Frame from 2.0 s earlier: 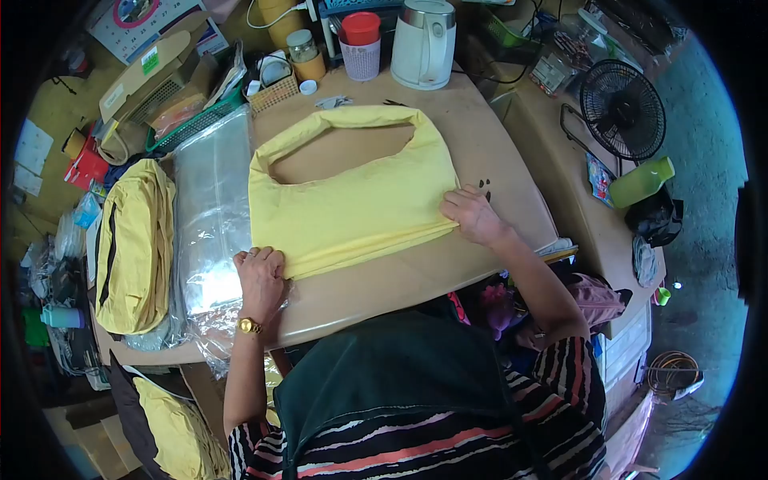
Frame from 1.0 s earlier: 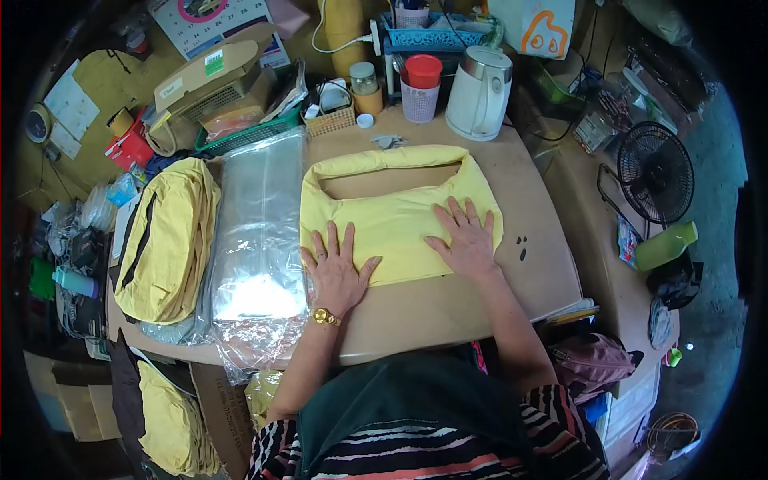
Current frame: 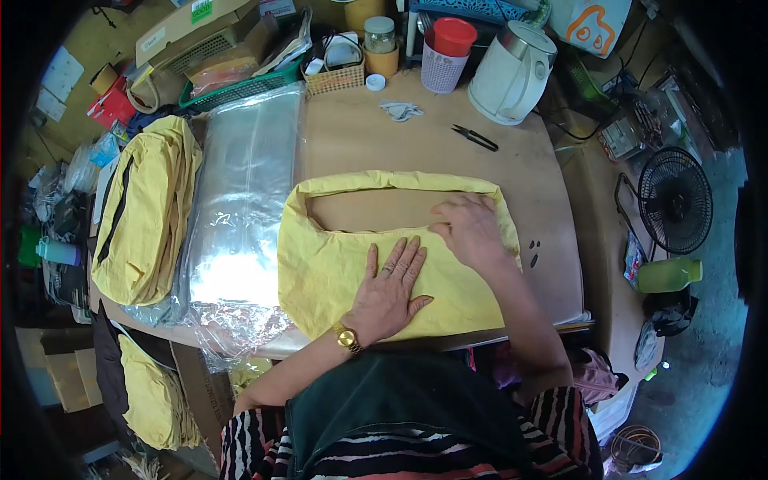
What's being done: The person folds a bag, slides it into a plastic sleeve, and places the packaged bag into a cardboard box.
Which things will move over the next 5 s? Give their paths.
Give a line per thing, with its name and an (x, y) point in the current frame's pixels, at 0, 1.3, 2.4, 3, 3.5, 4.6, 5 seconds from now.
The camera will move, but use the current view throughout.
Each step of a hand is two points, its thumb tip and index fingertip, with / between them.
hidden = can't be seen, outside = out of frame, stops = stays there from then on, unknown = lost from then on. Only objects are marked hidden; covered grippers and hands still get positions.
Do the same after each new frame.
black thread snips: (475, 137) (469, 124) (449, 220) (455, 187) (459, 164) stops
small grey cloth: (401, 110) (401, 110) (401, 110) (397, 110) (438, 220) (398, 239) (381, 244)
left hand: (430, 298)/(420, 247) (426, 230)/(426, 228) (409, 214)/(406, 225) outside (413, 300)/(406, 261) (408, 300)/(402, 258) (408, 300)/(400, 258)
right hand: (439, 225)/(441, 215) (476, 132)/(478, 125) (445, 230)/(458, 216) (402, 121)/(394, 108) (443, 212)/(438, 211) (403, 243)/(401, 240) (387, 244)/(386, 240)

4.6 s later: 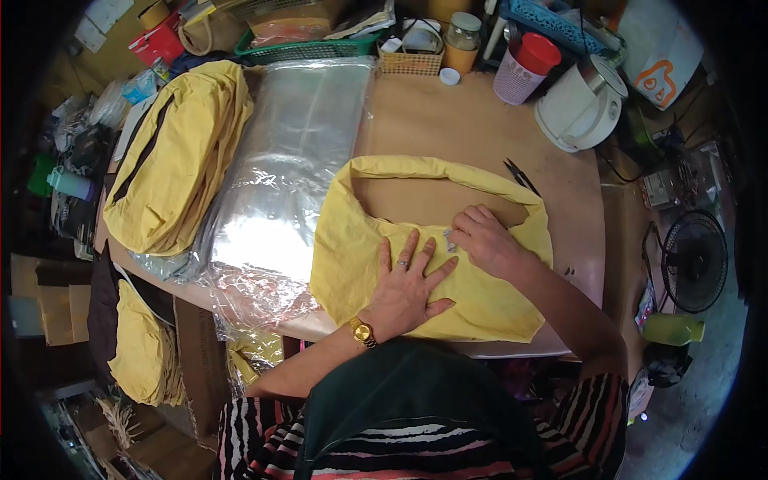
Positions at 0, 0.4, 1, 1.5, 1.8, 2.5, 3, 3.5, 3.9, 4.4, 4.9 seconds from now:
yellow fabric shoulder bag: (430, 271) (430, 271) (430, 271) (429, 278) (426, 278) (436, 270) (420, 277) (423, 282) (444, 278) (456, 281) (455, 273)
small grey cloth: (451, 239) (433, 240) (468, 222) (453, 217) (440, 241) (452, 101) stops
left hand: (451, 302)/(454, 259) (451, 302)/(452, 259) (440, 269)/(444, 236) (426, 284)/(436, 257) (422, 284)/(434, 255) (338, 180)/(339, 171) (318, 199)/(301, 185) (499, 267)/(495, 253) (524, 220)/(514, 211) (533, 246)/(534, 245) (527, 233)/(533, 229)
right hand: (458, 245)/(457, 241) (443, 242)/(444, 237) (478, 229)/(472, 225) (469, 221)/(465, 218) (453, 245)/(447, 246) (536, 217)/(543, 206) (550, 210)/(554, 188) (484, 285)/(506, 255) (466, 302)/(492, 264) unknown

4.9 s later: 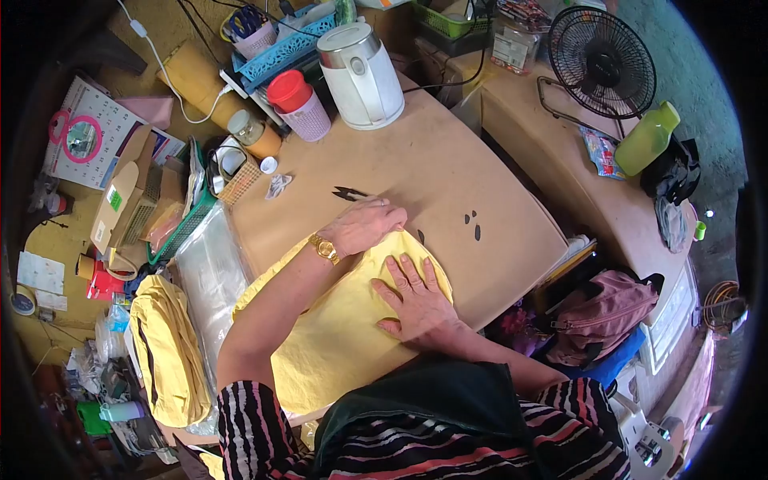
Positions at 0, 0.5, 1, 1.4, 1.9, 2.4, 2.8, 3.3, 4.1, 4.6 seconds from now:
yellow fabric shoulder bag: (348, 314) (332, 325) (332, 325) (331, 330) (325, 336) (328, 336) (309, 355) (314, 353) stops
black thread snips: (352, 193) (352, 193) (352, 193) (352, 193) (343, 186) (335, 179) (281, 322) (272, 303) (273, 314) (280, 343)
left hand: (392, 230)/(393, 223) (403, 337)/(383, 292) (288, 323)/(267, 299) (269, 332)/(262, 325) (258, 312)/(247, 314) (268, 333)/(258, 315) (264, 358)/(252, 327) (269, 358)/(258, 326) (268, 361)/(263, 328) (267, 349)/(260, 328)
right hand: (381, 321)/(378, 280) (396, 286)/(396, 247) (382, 294)/(367, 255) unknown

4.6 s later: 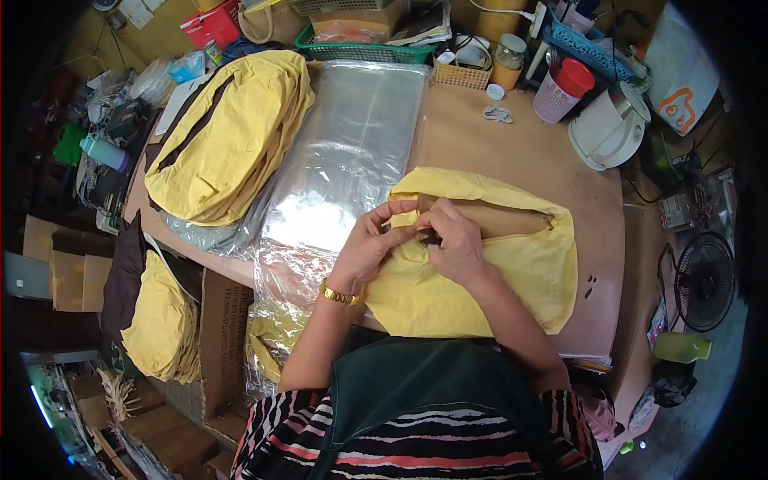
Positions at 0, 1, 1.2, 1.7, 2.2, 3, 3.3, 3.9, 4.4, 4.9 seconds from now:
yellow fabric shoulder bag: (468, 274) (468, 275) (468, 277) (468, 273) (461, 268) (468, 264) (467, 262) (467, 262) (471, 256) (488, 259)
black thread snips: (430, 236) (432, 228) (439, 219) (503, 204) (549, 194) (572, 199) (556, 169) (526, 136) stops
left hand: (410, 229)/(414, 204) (410, 239)/(412, 213) (411, 240)/(412, 211) (415, 244)/(398, 195) (523, 229)/(522, 215) (534, 233)/(532, 209) (516, 272)/(524, 236) (530, 211)/(525, 190) (531, 228)/(522, 218) (495, 303)/(531, 275)
right hand: (426, 235)/(424, 226) (430, 233)/(443, 217) (424, 226)/(437, 207) (476, 196)/(483, 201) (543, 200)/(551, 195) (558, 191)/(560, 201) (546, 169)/(552, 160) (524, 255)/(546, 236) (544, 200)/(551, 198) (508, 278)/(531, 239)

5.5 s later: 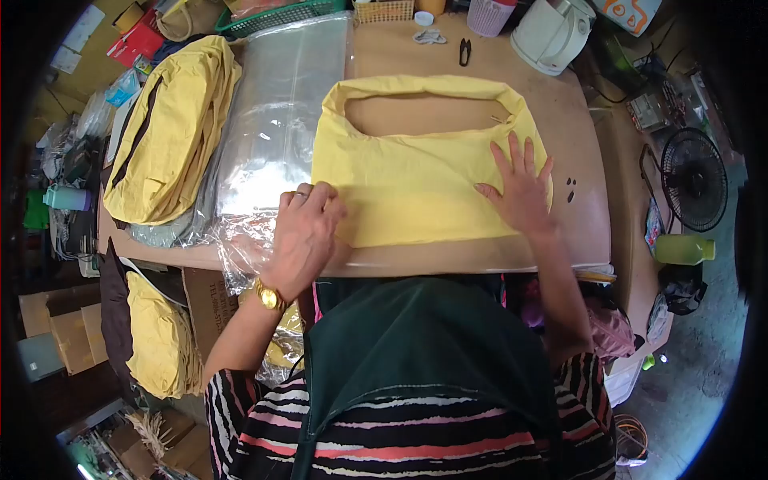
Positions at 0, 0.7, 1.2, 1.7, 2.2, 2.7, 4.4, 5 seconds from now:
clear plastic sleeve: (278, 142) (278, 142) (287, 133) (300, 134) (287, 133) (290, 139) (160, 271) (354, 206)
left hand: (342, 229)/(349, 210) (238, 230)/(233, 223) (250, 187)/(228, 162) (259, 181)/(250, 169) (239, 152)/(229, 138) (239, 202)/(209, 177) (203, 285)/(206, 267) (327, 186)/(319, 188)
right hand: (479, 188)/(494, 145) (316, 214)/(306, 169) (256, 202)/(251, 195) (428, 183)/(434, 138) (267, 278)/(241, 266) (259, 213)/(247, 165) (249, 271)/(224, 233) (492, 150)/(473, 159)

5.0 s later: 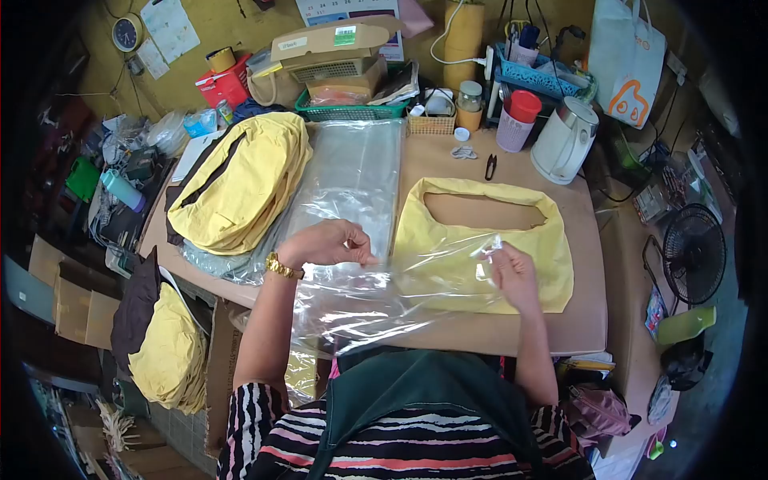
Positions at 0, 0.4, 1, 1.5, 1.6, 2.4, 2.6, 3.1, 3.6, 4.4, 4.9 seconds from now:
clear plastic sleeve: (384, 288) (391, 297) (384, 301) (371, 297) (370, 296) (370, 295) (370, 296) (371, 295) (365, 301) (345, 301) (349, 302)
left hand: (370, 262)/(363, 263) (391, 287)/(396, 254) (404, 263)/(396, 253) (384, 245)/(387, 250) (380, 243)/(382, 249) (372, 239)/(380, 244) (371, 234)/(379, 242) (374, 236)/(381, 254) (382, 245)/(400, 258) (344, 224)/(352, 241) (372, 229)/(373, 240)
right hand: (494, 250)/(480, 256) (504, 258)/(493, 262) (411, 272)/(414, 248) (426, 234)/(431, 247) (417, 249)/(420, 258) (415, 248)/(421, 250) (408, 247)/(419, 257) (409, 248)/(418, 253) (394, 252)/(401, 257) (406, 313)/(408, 298) (394, 306)/(392, 284)

